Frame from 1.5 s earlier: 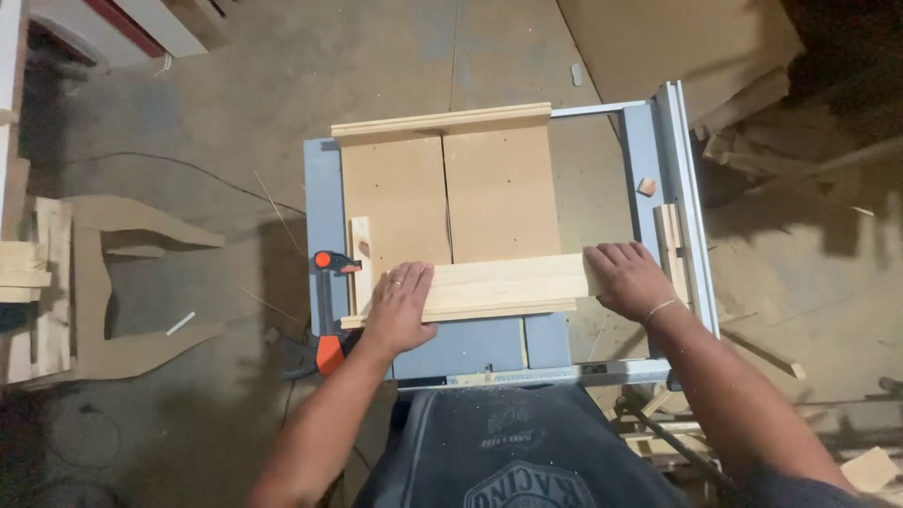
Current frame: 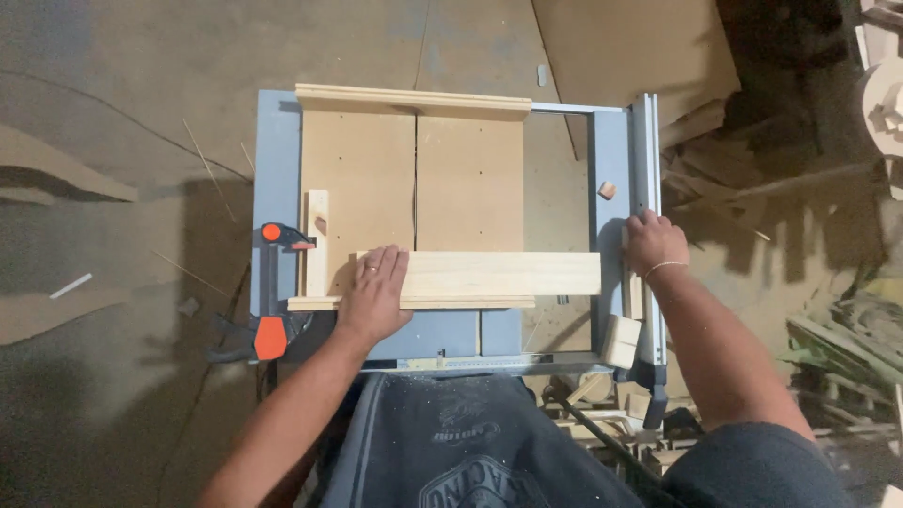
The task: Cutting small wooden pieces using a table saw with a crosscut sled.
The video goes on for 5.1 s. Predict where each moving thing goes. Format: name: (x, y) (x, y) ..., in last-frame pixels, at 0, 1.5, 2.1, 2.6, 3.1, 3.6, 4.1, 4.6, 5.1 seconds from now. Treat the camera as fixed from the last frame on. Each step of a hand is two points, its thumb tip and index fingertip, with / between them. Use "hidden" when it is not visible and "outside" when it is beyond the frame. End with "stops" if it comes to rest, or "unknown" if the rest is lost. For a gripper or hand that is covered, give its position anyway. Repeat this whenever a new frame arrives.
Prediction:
long pale pine board: (478, 274) (492, 284) (447, 294) (475, 278) (467, 278) (470, 275) stops
short grooved wooden spacer block: (634, 268) (342, 176) (343, 243) (338, 236) stops
left hand: (406, 308)/(405, 255) (412, 307)/(393, 288) (376, 292)/(368, 268) (398, 303)/(399, 259) (388, 312)/(390, 252) (380, 305)/(391, 253) (370, 308)/(386, 246) stops
right hand: (625, 244)/(628, 228) (319, 206)/(350, 158) (329, 254)/(340, 250) (550, 306)/(547, 248) (554, 305)/(547, 258) (489, 331)/(486, 256) (496, 321)/(482, 255) stops

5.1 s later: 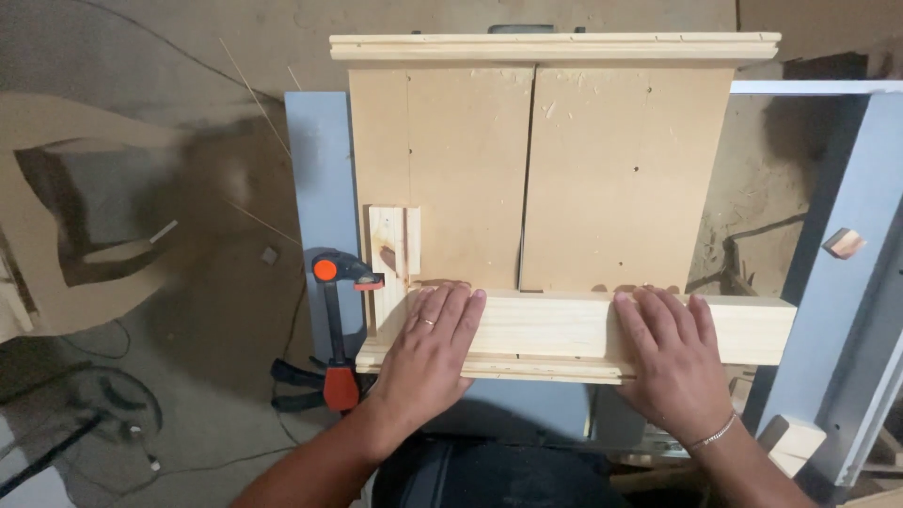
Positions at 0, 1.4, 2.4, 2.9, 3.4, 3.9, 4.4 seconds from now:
long pale pine board: (600, 326) (597, 325) (601, 332) (595, 325) (591, 338) (585, 369) (588, 373)
left hand: (457, 361)/(480, 296) (471, 358)/(481, 291) (456, 366)/(481, 298) (448, 360)/(481, 295) (460, 368)/(481, 299) (461, 383)/(457, 328) (465, 357)/(473, 311)
right hand: (625, 380)/(621, 299) (625, 360)/(618, 290) (624, 394)/(625, 304) (638, 392)/(627, 304) (525, 415)/(528, 337) (389, 242)/(415, 208) (386, 244)/(404, 220)

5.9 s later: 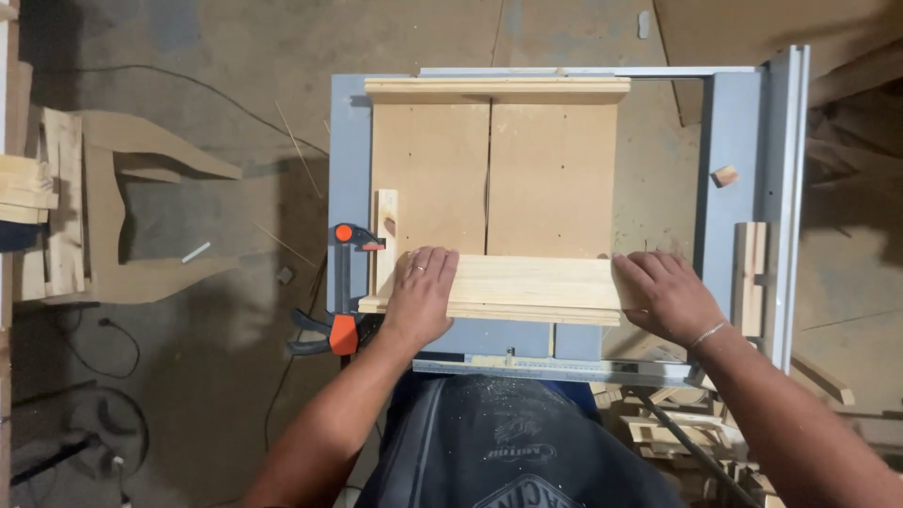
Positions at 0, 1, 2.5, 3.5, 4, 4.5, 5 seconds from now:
long pale pine board: (536, 282) (537, 235) (538, 220) (538, 220) (540, 214) (538, 207) (537, 198)
wooden crosscut sled with clamped stop block: (488, 198) (497, 176) (490, 140) stops
left hand: (442, 301)/(455, 254) (437, 257)/(452, 199) (439, 245)/(446, 187) (442, 252)/(457, 189) (452, 236)/(449, 184) (418, 230)/(435, 176) (419, 221)/(432, 168)
right hand: (631, 312)/(615, 257) (637, 270)/(626, 214) (627, 255)/(612, 194) (636, 259)/(627, 196) (629, 249)/(619, 190) (631, 242)/(623, 182) (626, 233)/(618, 174)

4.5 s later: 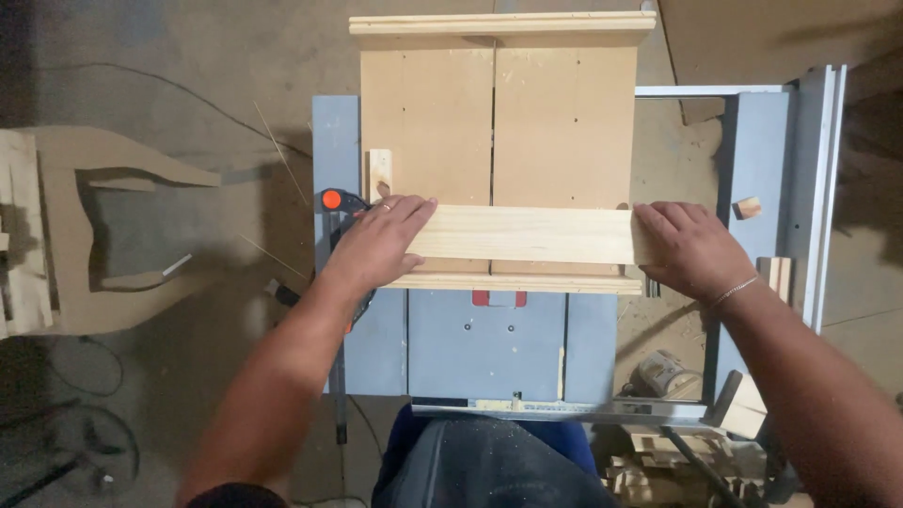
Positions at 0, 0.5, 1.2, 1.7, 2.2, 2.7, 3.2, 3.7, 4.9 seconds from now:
long pale pine board: (545, 236) (544, 226) (543, 224) (547, 218) (544, 209) (541, 208) (543, 206) (542, 213) (546, 214)
left hand: (414, 261)/(431, 204) (414, 251)/(428, 195) (412, 251)/(424, 196) (422, 243)/(437, 188) (410, 235)/(424, 178) (411, 237)/(422, 181) (411, 238)/(422, 180) (411, 245)/(422, 189) (413, 241)/(425, 162)
right hand: (645, 271)/(637, 207) (640, 262)/(632, 198) (638, 258)/(628, 199) (648, 256)/(643, 193) (635, 246)/(628, 182) (634, 240)/(626, 181) (634, 239)/(624, 179) (637, 244)/(625, 187) (639, 248)/(631, 187)

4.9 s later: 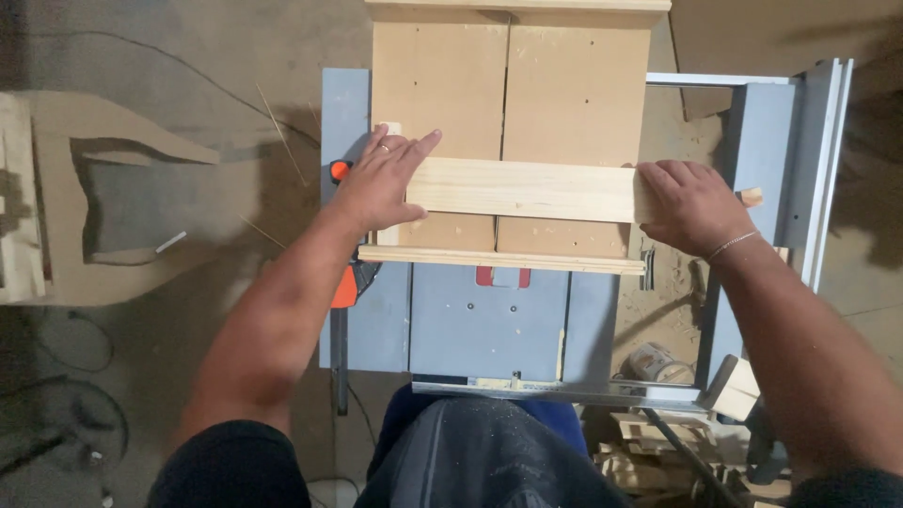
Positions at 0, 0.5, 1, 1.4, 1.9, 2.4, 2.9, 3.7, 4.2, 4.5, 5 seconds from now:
long pale pine board: (555, 192) (555, 188) (548, 201) (547, 216) (546, 230) (548, 216) (552, 189) (549, 231) (550, 211) (548, 201) (554, 192)
left hand: (421, 215)/(437, 134) (419, 208)/(437, 143) (416, 224)/(429, 159) (413, 244)/(426, 179) (412, 255)/(426, 195) (411, 239)/(424, 178) (410, 203)/(430, 144) (413, 256)/(421, 201) (412, 238)/(420, 183) (413, 226)/(420, 173) (422, 212)/(437, 162)
right hand: (644, 230)/(639, 169) (645, 227)/(641, 167) (637, 238)/(630, 182) (631, 250)/(624, 192) (628, 266)/(622, 209) (635, 252)/(627, 195) (631, 235)/(634, 169) (632, 266)/(623, 208) (634, 247)/(626, 187) (630, 236)/(627, 179) (646, 236)/(643, 171)

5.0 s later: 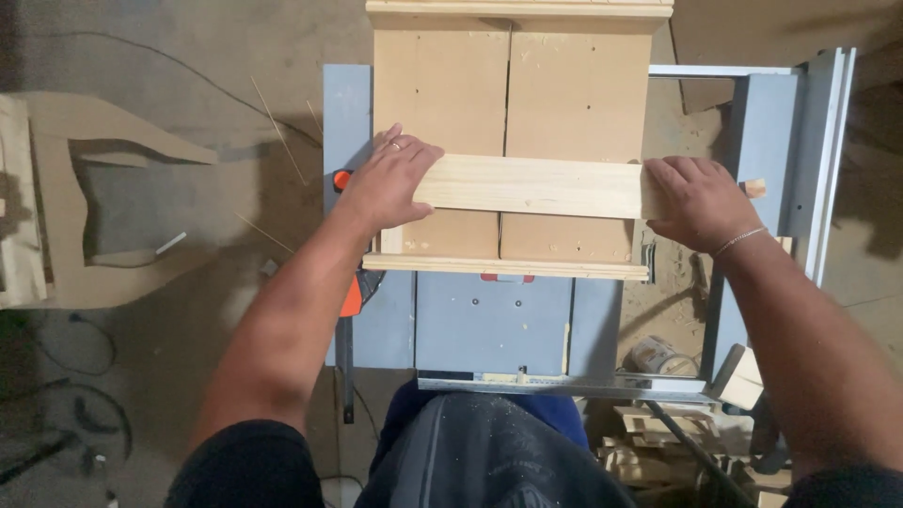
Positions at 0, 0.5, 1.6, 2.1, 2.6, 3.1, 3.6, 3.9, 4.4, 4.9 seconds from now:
long pale pine board: (557, 186) (557, 174) (554, 198) (557, 218) (561, 220) (558, 214) (562, 196) (553, 203) (549, 204) (545, 241)
wooden crosscut sled with clamped stop block: (505, 138) (507, 136) (505, 138) (507, 138) (504, 137) (504, 137) (504, 137) (504, 137) (507, 142) (504, 167)
left hand: (426, 209)/(439, 158) (422, 197)/(433, 144) (418, 226)/(425, 172) (428, 241)/(442, 193) (473, 341)/(468, 319) (401, 344)/(410, 342) (405, 338)/(411, 339) (417, 380)/(413, 378) (453, 277)/(430, 256) (446, 300)/(431, 284)
right hand: (650, 228)/(646, 164) (645, 212)/(644, 151) (638, 234)/(631, 176) (651, 254)/(647, 194) (644, 257)/(640, 198) (643, 260)/(638, 199) (646, 248)/(647, 185) (637, 252)/(640, 191) (642, 256)/(636, 196) (628, 281)/(631, 227)

